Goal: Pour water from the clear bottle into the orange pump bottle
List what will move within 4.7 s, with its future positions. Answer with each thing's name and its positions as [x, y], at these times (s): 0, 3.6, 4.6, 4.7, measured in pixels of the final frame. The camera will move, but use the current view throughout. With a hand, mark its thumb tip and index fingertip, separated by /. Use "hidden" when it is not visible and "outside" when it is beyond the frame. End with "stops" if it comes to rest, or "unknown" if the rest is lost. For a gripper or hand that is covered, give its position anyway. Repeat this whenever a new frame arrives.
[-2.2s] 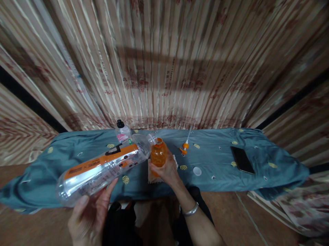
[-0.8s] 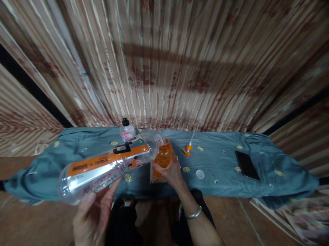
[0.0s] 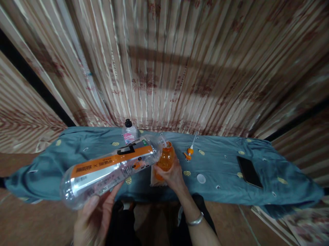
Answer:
large clear bottle with orange label: [112, 172] [102, 176] [105, 174] [105, 174]
left hand: [100, 186]/[94, 169] [93, 188]/[85, 172] [96, 185]/[88, 170] [96, 184]/[88, 169]

